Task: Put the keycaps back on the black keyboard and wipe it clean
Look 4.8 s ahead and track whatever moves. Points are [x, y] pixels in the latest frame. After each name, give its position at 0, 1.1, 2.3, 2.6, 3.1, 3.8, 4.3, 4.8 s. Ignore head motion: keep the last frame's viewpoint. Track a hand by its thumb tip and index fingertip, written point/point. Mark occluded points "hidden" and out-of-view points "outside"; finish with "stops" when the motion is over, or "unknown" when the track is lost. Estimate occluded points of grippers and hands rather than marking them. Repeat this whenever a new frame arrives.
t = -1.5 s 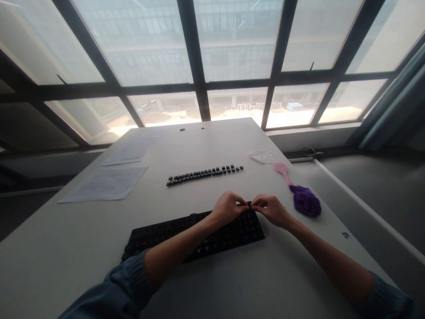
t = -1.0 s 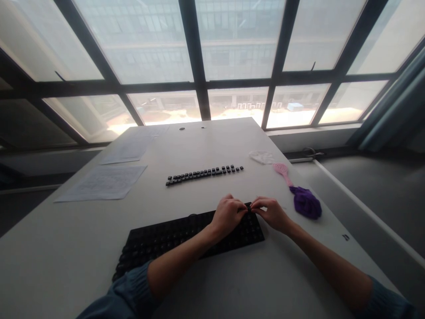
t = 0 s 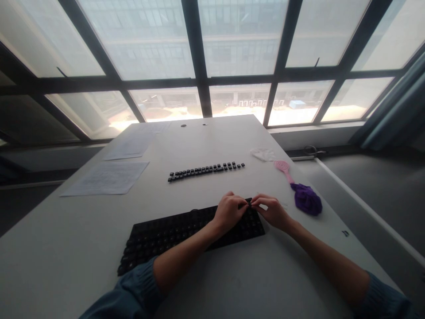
left hand: [248, 207]/[250, 208] [250, 208]/[251, 209] [248, 208]/[250, 209] [246, 206]/[248, 208] [249, 207]/[249, 212] [250, 209]/[249, 214] [227, 174]/[229, 171] [239, 165]/[240, 165]
right hand: [252, 206]/[252, 209] [256, 201]/[256, 204] [255, 209]/[255, 213] [255, 208]/[255, 213] [255, 208]/[255, 212] [255, 208]/[255, 213] [256, 175]/[254, 175] [244, 165]/[241, 166]

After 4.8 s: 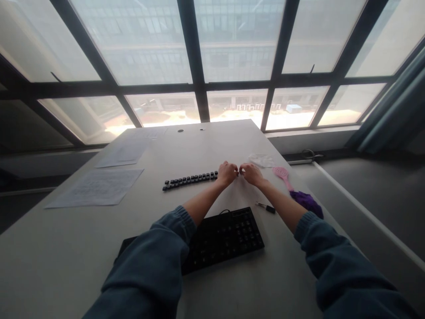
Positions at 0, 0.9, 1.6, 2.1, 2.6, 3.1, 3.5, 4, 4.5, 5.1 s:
black keycap: [237, 171] [235, 216] [237, 218] [238, 219] hidden hidden hidden hidden hidden hidden
black keycap: [240, 170] [240, 217] [240, 217] [240, 218] [239, 221] [240, 221] hidden hidden hidden hidden
left hand: [238, 172]/[238, 171] [236, 218]/[238, 217] [237, 220]/[240, 221] [240, 221]/[239, 224] [239, 226]/[238, 229] [239, 224]/[239, 227] [232, 216]/[235, 208] [162, 188]/[163, 185] [163, 190]/[164, 187] [162, 192]/[163, 192]
right hand: [243, 172]/[240, 173] [243, 217]/[242, 219] [243, 218]/[241, 221] [243, 219]/[242, 223] [242, 220]/[246, 226] [243, 221]/[245, 227] [244, 210]/[242, 211] [211, 197]/[209, 198] [171, 189]/[169, 191] [165, 190]/[164, 194]

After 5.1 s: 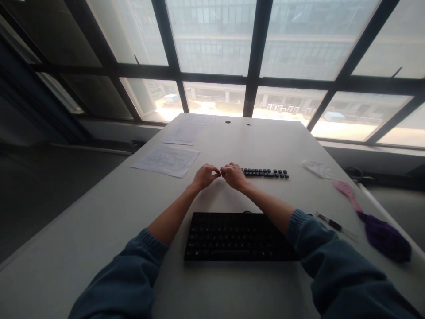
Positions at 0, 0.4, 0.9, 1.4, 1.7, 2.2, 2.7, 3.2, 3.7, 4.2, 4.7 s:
black keycap: [220, 174] [200, 199] [195, 220] [194, 220] [194, 220] [194, 223] [196, 222] hidden hidden hidden hidden
black keycap: [222, 174] [202, 207] [199, 220] [198, 221] [198, 221] [197, 224] [200, 223] hidden hidden hidden hidden
black keycap: hidden hidden hidden hidden hidden hidden hidden [229, 176] [229, 176] [229, 174] [220, 180]
left hand: [220, 175]/[220, 175] [200, 199]/[200, 198] [195, 222]/[196, 221] [195, 221]/[197, 220] [195, 222]/[197, 221] [194, 224]/[197, 225] [194, 226]/[196, 230] [193, 218]/[196, 219] [222, 176]/[223, 174] [230, 175]/[232, 176] [220, 180]/[220, 180]
right hand: [223, 174]/[221, 177] [203, 208]/[202, 210] [202, 222]/[197, 223] [200, 222]/[197, 223] [201, 223]/[198, 225] [198, 223]/[199, 230] [199, 226]/[202, 229] [201, 227]/[199, 223] [235, 176]/[233, 174] [233, 174]/[231, 176] [230, 179]/[229, 181]

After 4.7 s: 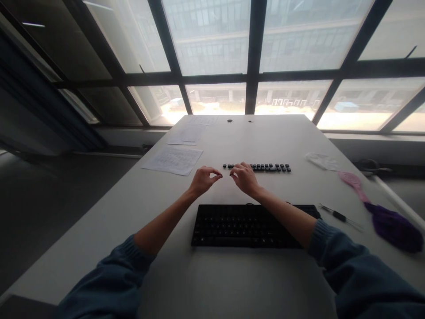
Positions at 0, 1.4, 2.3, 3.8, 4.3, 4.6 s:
black keycap: [221, 175] [209, 214] [211, 215] hidden hidden hidden
black keycap: [230, 175] [213, 213] [214, 216] hidden hidden hidden
black keycap: hidden [236, 172] [236, 172] [238, 168] [225, 190] [219, 210]
black keycap: hidden hidden hidden [241, 169] [235, 176] [227, 208]
left hand: [222, 176]/[222, 176] [211, 215]/[212, 216] [211, 216]/[212, 220] [237, 171]/[239, 171] [225, 192]/[226, 191] [218, 211]/[220, 211]
right hand: [232, 175]/[231, 177] [217, 215]/[214, 217] [215, 218]/[215, 223] [243, 169]/[241, 172] [237, 177]/[236, 178] [229, 210]/[227, 210]

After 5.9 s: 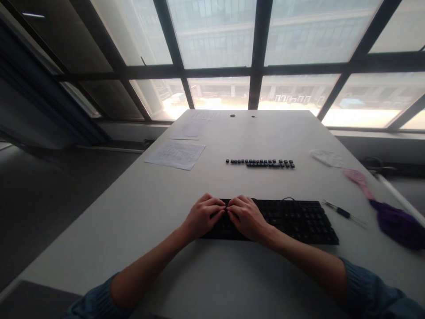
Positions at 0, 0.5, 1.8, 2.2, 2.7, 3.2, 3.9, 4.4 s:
black keycap: [248, 166] [248, 166] [248, 164] [241, 180] [234, 204] [235, 207] [236, 209] hidden
black keycap: hidden hidden [251, 164] [248, 181] [239, 204] [238, 207] [238, 209] hidden
left hand: [223, 211]/[227, 212] [225, 212]/[228, 212] [249, 166]/[250, 167] [240, 181]/[240, 181] [232, 206]/[234, 207] [233, 208]/[235, 210] [236, 210]/[235, 215] [241, 186]/[242, 185]
right hand: [228, 212]/[227, 215] [228, 215]/[227, 214] [252, 164]/[251, 168] [249, 180]/[248, 182] [241, 206]/[240, 206] [239, 208]/[238, 210] [239, 210]/[241, 214] [260, 185]/[256, 182]

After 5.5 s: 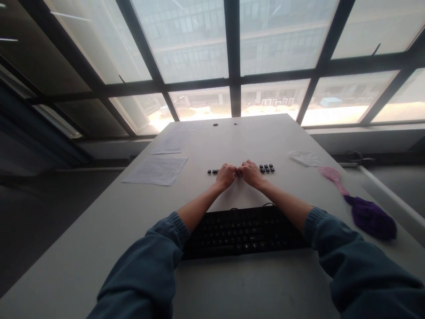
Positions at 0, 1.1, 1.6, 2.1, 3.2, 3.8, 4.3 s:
black keycap: [237, 172] [224, 219] [224, 220] [225, 222] hidden hidden hidden
black keycap: [240, 171] [229, 218] [228, 219] [229, 221] hidden hidden hidden
black keycap: hidden [244, 174] [244, 174] [244, 174] [245, 170] [245, 172] [234, 205]
black keycap: hidden hidden hidden hidden [248, 170] [248, 172] [243, 188]
left hand: [237, 173]/[239, 175] [223, 220]/[226, 221] [224, 223]/[227, 224] [226, 223]/[227, 229] [245, 172]/[246, 172] [245, 173]/[246, 175] [234, 205]/[234, 204]
right hand: [242, 171]/[240, 174] [231, 219]/[229, 221] [230, 221]/[228, 225] [231, 224]/[232, 229] [250, 171]/[248, 172] [249, 173]/[247, 175] [245, 188]/[245, 188]

